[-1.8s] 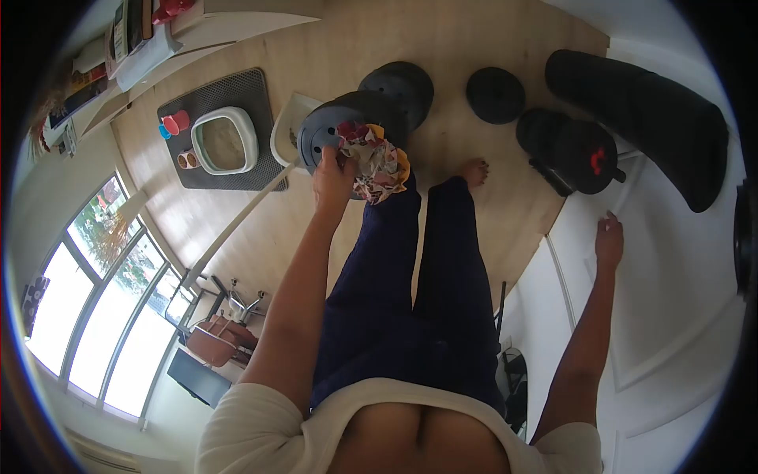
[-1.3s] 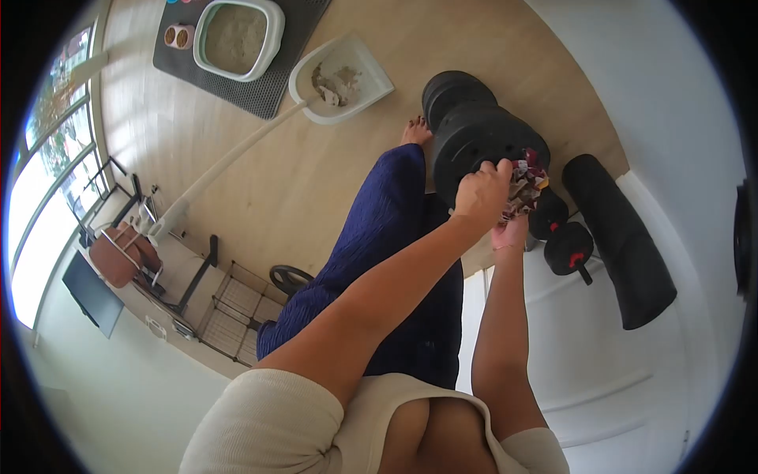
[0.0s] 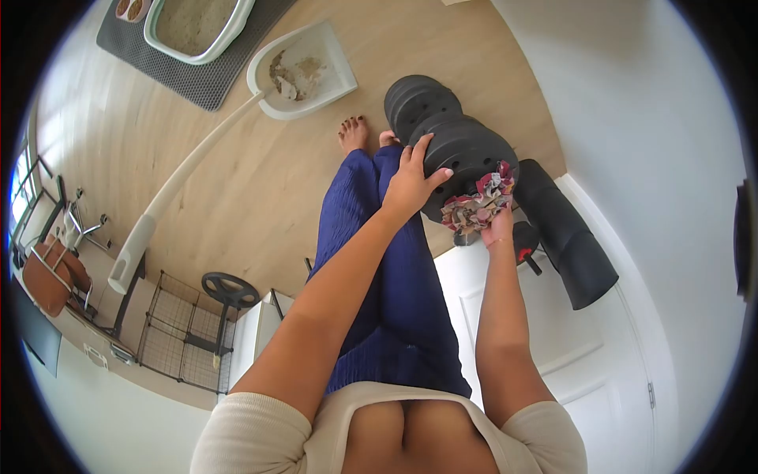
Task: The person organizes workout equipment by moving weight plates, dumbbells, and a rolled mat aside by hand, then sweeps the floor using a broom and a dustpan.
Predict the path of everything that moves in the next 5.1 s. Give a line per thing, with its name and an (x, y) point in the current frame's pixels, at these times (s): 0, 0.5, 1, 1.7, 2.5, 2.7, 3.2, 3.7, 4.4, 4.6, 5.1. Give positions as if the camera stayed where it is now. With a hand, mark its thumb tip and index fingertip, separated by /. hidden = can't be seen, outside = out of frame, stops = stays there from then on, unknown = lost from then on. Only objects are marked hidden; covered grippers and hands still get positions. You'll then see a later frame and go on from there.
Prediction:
large black dumbbell: (450, 145) (481, 109) (536, 49) (522, 54) (535, 36) stops
multicolored patterned cloth: (480, 201) (510, 157) (576, 83) (574, 93) (590, 69) (586, 61) (615, 29) (563, 26) (490, 165) (488, 186) (462, 240)
left hand: (450, 173)/(427, 137) (483, 115)/(454, 79) (548, 47)/(523, 11) (527, 75)/(493, 63) (550, 41)/(517, 34) (487, 52)/(460, 57) (405, 88)/(403, 94) (369, 115)/(367, 117) (335, 133)/(324, 131) (360, 144)/(352, 139) (426, 168)/(417, 158)
right hand: (499, 196)/(498, 182) (530, 156)/(526, 142) (584, 92)/(576, 86) (583, 102)/(576, 90) (619, 85)/(628, 83) (573, 73)/(600, 64) (624, 54)/(628, 34) (580, 58)/(582, 28) (497, 190)/(494, 174) (498, 208)/(498, 195) (468, 257)/(471, 247)

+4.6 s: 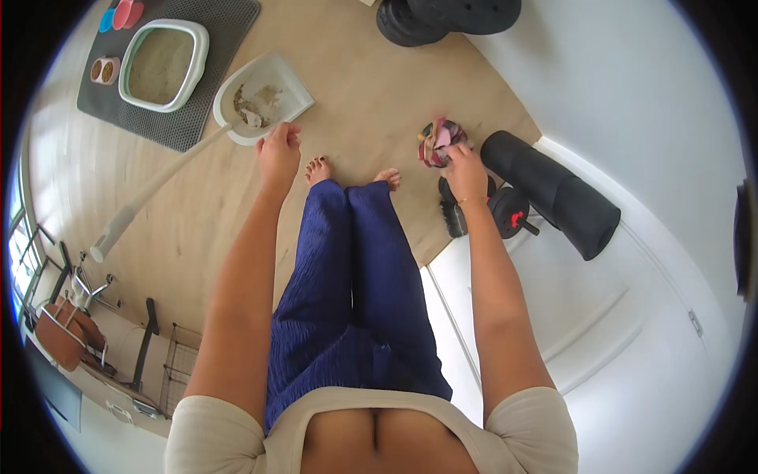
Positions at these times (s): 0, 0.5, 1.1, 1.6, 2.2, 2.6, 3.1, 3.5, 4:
multicolored patterned cloth: (441, 142) (443, 214) (497, 235) (486, 141) (429, 170) (518, 220) stops
left hand: (304, 130)/(299, 130) (375, 141)/(365, 135) (442, 188)/(434, 182) (426, 190)/(419, 188) (405, 179)/(399, 178) (412, 184)/(407, 180) (439, 129)/(431, 123) (460, 130)/(449, 115) (457, 143)/(450, 126)
right hand: (457, 159)/(451, 145) (453, 229)/(453, 219) (496, 255)/(502, 244) (488, 152)/(493, 145) (428, 180)/(430, 171) (507, 234)/(513, 222) (452, 166)/(446, 171) (458, 154)/(446, 161) (456, 164)/(444, 166)

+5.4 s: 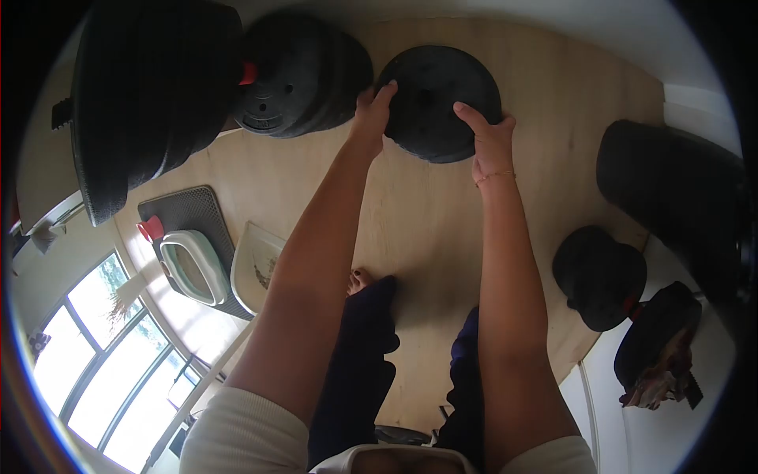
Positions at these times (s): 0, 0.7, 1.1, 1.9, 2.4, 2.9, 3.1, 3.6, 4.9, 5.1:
black dumbbell with red collar: (631, 310) (631, 310) (631, 310) (631, 310) (629, 323) (583, 323) (561, 321) (541, 327) (387, 123) (380, 105)
black weight plate: (437, 103) (425, 69) (424, 60) (432, 62) (432, 62) (432, 62) (432, 62) (432, 62) hidden hidden
multicolored patterned cloth: (661, 377) (661, 377) (661, 377) (661, 377) (641, 380) (604, 420) (596, 428) (514, 422) (292, 378) (235, 332)
left hand: (395, 82)/(381, 82) (410, 94)/(407, 100) (407, 82)/(402, 93) (455, 213)/(442, 184) (655, 407)/(645, 416) (618, 428)/(619, 426) (600, 434)/(592, 444) (524, 442)/(509, 445) outside/(320, 462) outside/(230, 426)
right hand: (458, 105)/(493, 108) (453, 67)/(474, 55) (453, 66)/(473, 47) (588, 338)/(585, 317) (659, 424)/(665, 417) (639, 332)/(629, 316) (624, 276)/(608, 270) (623, 258)/(605, 249) (439, 2)/(433, 9) (454, 7)/(443, 10)

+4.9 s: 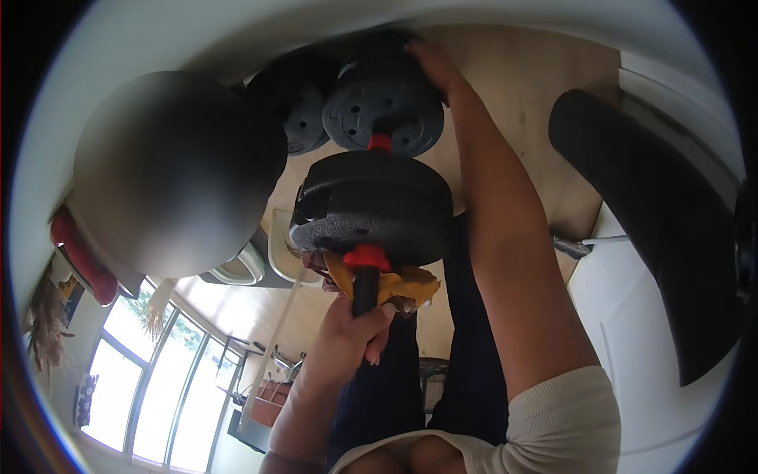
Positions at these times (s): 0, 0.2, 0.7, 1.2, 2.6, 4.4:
black dumbbell with red collar: (379, 160) (373, 155) (356, 83) (359, 71) (395, 83) (395, 83)
multicolored patterned cloth: (377, 282) (378, 270) (403, 170) (387, 169) (269, 169) (671, 299)
broom with pale handle: (595, 242) (595, 242) (595, 242) (595, 242) hidden (639, 261)
left hand: (389, 306)/(385, 308) (381, 294)/(374, 289) (322, 111)/(333, 146) (281, 125)/(342, 187) (312, 351)/(319, 347) unknown
right hand: (399, 49)/(394, 46) (410, 48)/(402, 45) (449, 154)/(434, 155) (468, 171)/(471, 136) (296, 240)/(261, 234) (627, 299)/(629, 300)

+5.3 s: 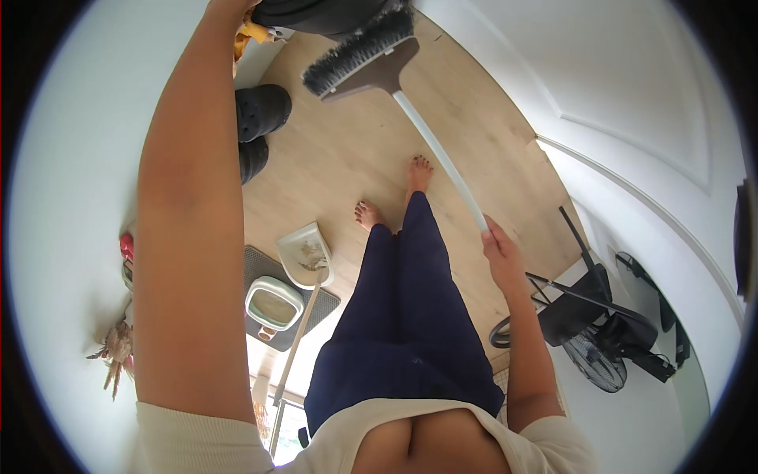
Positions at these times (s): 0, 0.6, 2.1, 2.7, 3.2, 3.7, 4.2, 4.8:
multicolored patterned cloth: (251, 38) (221, 102) hidden hidden hidden hidden hidden hidden
rolled black exercise mat: (320, 14) (279, 36) (240, 259) (245, 267) (251, 267) (260, 258) (263, 261) (262, 221)
broom with pale handle: (426, 140) (454, 112) (405, 162) (410, 203) (320, 119) (363, 134) (369, 144) (345, 69)
left hand: outside (225, 47)/(194, 62) (212, 321)/(203, 313) (215, 316)/(203, 310) (220, 315)/(206, 307) (223, 307)/(209, 298) (228, 307)/(209, 294) (213, 264)/(196, 251)
right hand: (487, 229)/(486, 215) (483, 172)/(484, 162) (458, 206)/(457, 193) (460, 254)/(454, 234) (366, 163)/(362, 143) (418, 194)/(413, 172) (411, 205)/(409, 182) (383, 96)/(377, 81)

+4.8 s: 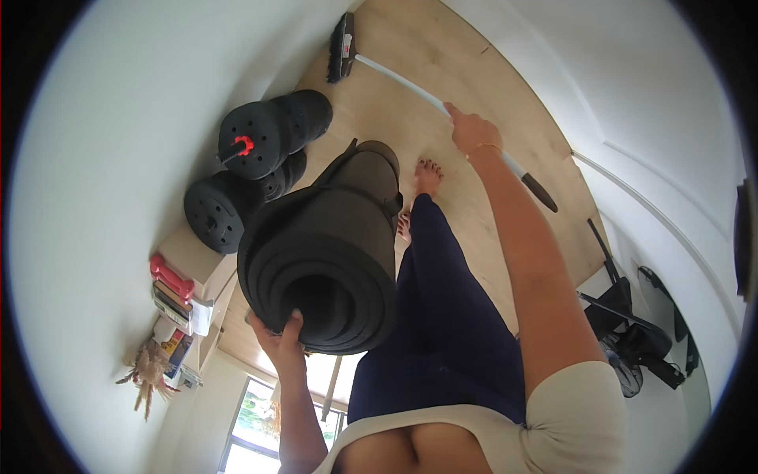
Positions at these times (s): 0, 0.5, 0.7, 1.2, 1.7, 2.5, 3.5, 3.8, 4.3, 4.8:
multicolored patterned cloth: hidden hidden hidden hidden (199, 159) (174, 141) (170, 146) (173, 144) (175, 144) (159, 142)
rolled black exercise mat: (328, 251) (340, 168) (338, 154) (305, 145) (264, 50) (264, 60) (276, 60) (285, 59) (290, 55) (299, 60)
broom with pale handle: (417, 90) (461, 54) (467, 60) (463, 69) (481, 118) (455, 144) (454, 126) (482, 95) (503, 124) (544, 175)
left hand: (296, 312)/(268, 295) (288, 239)/(252, 219) (282, 230)/(245, 210) (239, 204)/(215, 189) (198, 73)/(186, 80) (200, 62)/(169, 65) (203, 66)/(175, 73) (205, 63)/(176, 73) (207, 62)/(179, 65) (201, 66)/(170, 87)
right hand: (459, 125)/(449, 106) (502, 105)/(494, 90) (509, 115)/(502, 98) (497, 131)/(495, 116) (510, 191)/(511, 174) (477, 238)/(481, 217) (469, 174)/(466, 147) (496, 133)/(494, 115) (519, 185)/(517, 162) (548, 220)/(548, 204)

